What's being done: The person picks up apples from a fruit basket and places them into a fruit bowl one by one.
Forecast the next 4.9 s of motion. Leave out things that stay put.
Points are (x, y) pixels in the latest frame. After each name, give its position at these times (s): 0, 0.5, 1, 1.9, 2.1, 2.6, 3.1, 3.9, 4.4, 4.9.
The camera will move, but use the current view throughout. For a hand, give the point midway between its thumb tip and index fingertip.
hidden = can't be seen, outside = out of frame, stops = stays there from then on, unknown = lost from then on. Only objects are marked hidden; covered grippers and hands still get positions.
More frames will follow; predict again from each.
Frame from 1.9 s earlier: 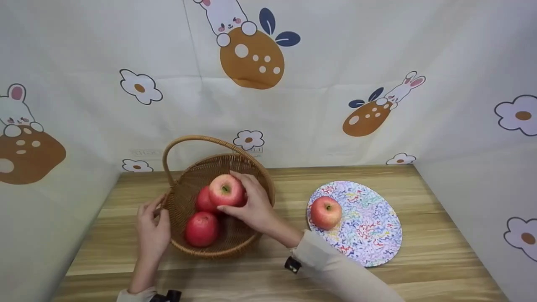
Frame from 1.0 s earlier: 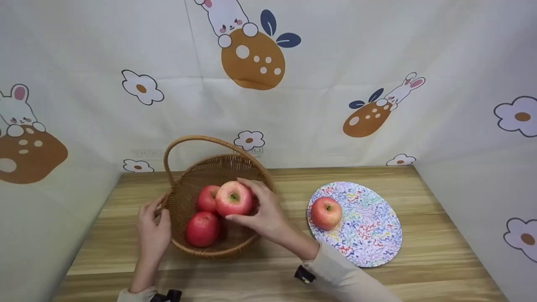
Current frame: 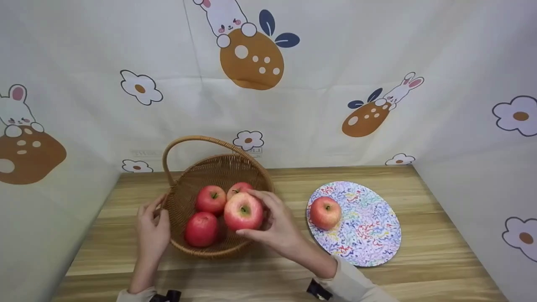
red apple: (243, 212) (248, 217) (254, 220) (271, 221) (274, 221) (279, 220) (284, 216) (289, 210) (295, 205) (302, 200)
right hand: (237, 213) (243, 218) (250, 220) (267, 221) (269, 221) (275, 220) (279, 217) (286, 211) (291, 206) (299, 201)

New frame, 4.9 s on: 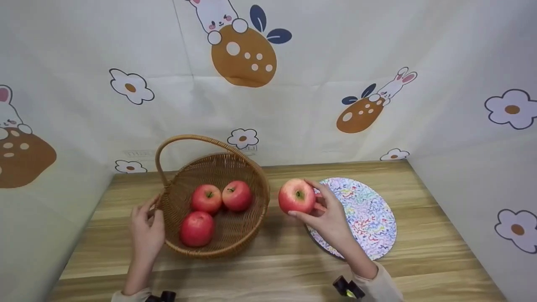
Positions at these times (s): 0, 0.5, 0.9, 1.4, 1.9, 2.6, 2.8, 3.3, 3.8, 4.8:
red apple: (297, 197) (304, 192) (308, 189) (315, 185) (320, 182) (327, 180) (330, 179) (334, 178) stops
right hand: (294, 199) (301, 193) (305, 190) (312, 185) (318, 183) (324, 179) (327, 178) (332, 177) (335, 176) (334, 180)

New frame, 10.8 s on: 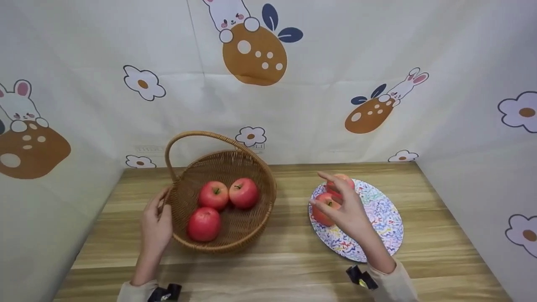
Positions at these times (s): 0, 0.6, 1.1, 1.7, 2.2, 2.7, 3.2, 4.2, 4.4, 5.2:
right hand: (311, 190) (293, 197) (277, 206) (258, 214) (251, 214) (242, 209) (232, 200) (227, 188) stops

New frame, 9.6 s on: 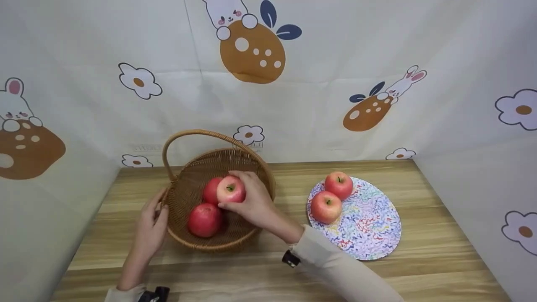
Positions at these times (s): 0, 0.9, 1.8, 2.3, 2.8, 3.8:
red apple: (232, 191) (236, 200) (245, 209) (250, 213) (258, 215) (285, 212)
right hand: (221, 191) (224, 199) (233, 209) (238, 214) (245, 215) (274, 211)

